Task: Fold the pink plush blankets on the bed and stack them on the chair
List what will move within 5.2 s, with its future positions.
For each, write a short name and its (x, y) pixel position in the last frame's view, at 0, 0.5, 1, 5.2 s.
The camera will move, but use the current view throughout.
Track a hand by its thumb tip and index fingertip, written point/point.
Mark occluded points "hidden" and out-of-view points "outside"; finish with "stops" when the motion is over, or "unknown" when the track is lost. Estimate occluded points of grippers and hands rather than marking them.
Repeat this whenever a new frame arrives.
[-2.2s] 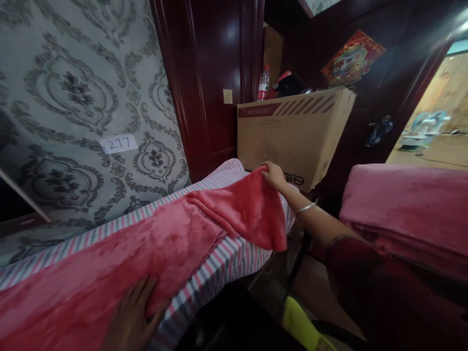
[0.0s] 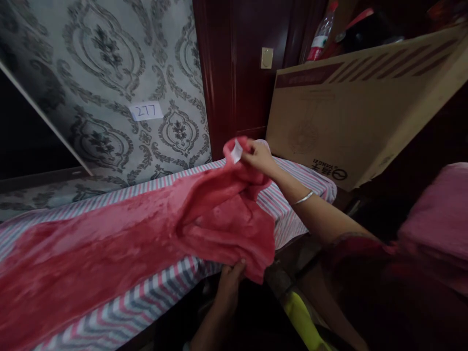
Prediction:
coral pink plush blanket: (143, 239) (134, 242) (134, 239) (151, 224)
left hand: (244, 257)/(245, 257) (224, 236)/(226, 232) (226, 234)/(229, 228) (198, 224)/(206, 213)
right hand: (241, 154)/(242, 154) (228, 148)/(223, 145) (246, 232)/(233, 225) (322, 119)/(327, 112)

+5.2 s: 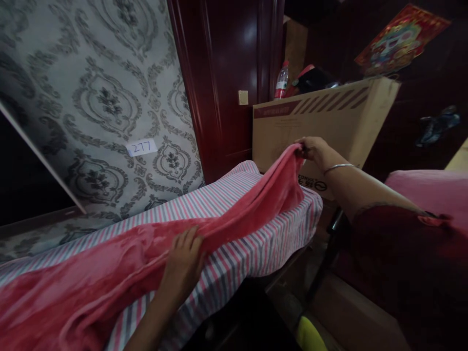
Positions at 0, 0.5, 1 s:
coral pink plush blanket: (150, 258) (162, 252) (171, 236)
left hand: (197, 252)/(203, 240) (218, 224)/(215, 234) (183, 200)/(179, 205)

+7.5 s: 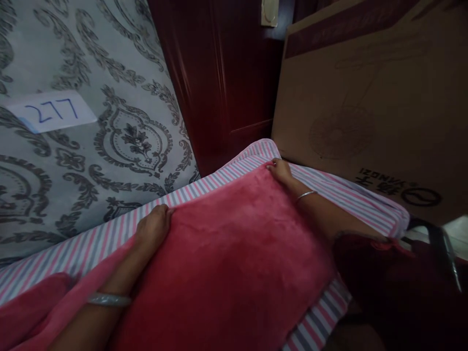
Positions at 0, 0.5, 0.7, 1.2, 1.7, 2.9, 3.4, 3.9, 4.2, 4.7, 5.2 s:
coral pink plush blanket: (201, 273) (207, 266) (208, 253) (212, 245) (225, 241) (228, 236) (227, 230) (231, 235) (232, 234) (228, 234) (233, 233)
left hand: (171, 208)/(169, 215) (184, 204)/(181, 211) (183, 202)/(179, 209) (188, 201)/(181, 210) (199, 199)/(193, 209) (208, 189)/(202, 195) (213, 183)/(206, 189) (212, 186)/(208, 192) (213, 182)/(209, 188) stops

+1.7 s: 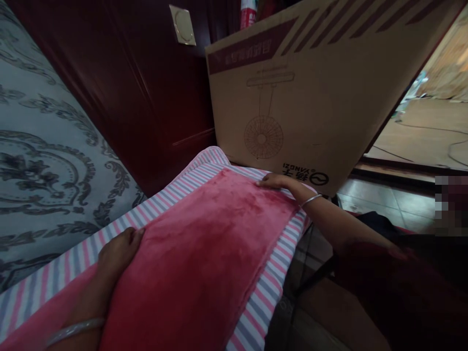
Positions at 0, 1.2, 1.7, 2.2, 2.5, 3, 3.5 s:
coral pink plush blanket: (179, 268) (184, 261) (182, 255) (188, 258) (191, 256) (186, 258) (192, 254)
left hand: (143, 229)/(137, 244) (155, 215)/(150, 222) (159, 207)/(153, 214) (160, 210)/(156, 217) (160, 205)/(158, 212) (163, 206)/(160, 213) (163, 207)/(160, 213)
right hand: (254, 186)/(261, 188) (246, 172)/(253, 176) (261, 177)/(266, 178) (242, 175)/(249, 175) (244, 172)/(248, 170) (249, 173)/(253, 173) (233, 166)/(231, 158)

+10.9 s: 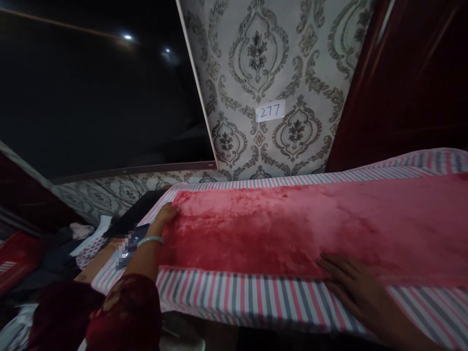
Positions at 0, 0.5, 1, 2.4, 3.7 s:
coral pink plush blanket: (314, 229) (308, 234) (302, 239) (276, 228) (284, 232)
right hand: (330, 280)/(316, 263) (336, 290)/(320, 264) (336, 289)/(320, 263) (279, 185)/(279, 187) (272, 209)/(269, 198)

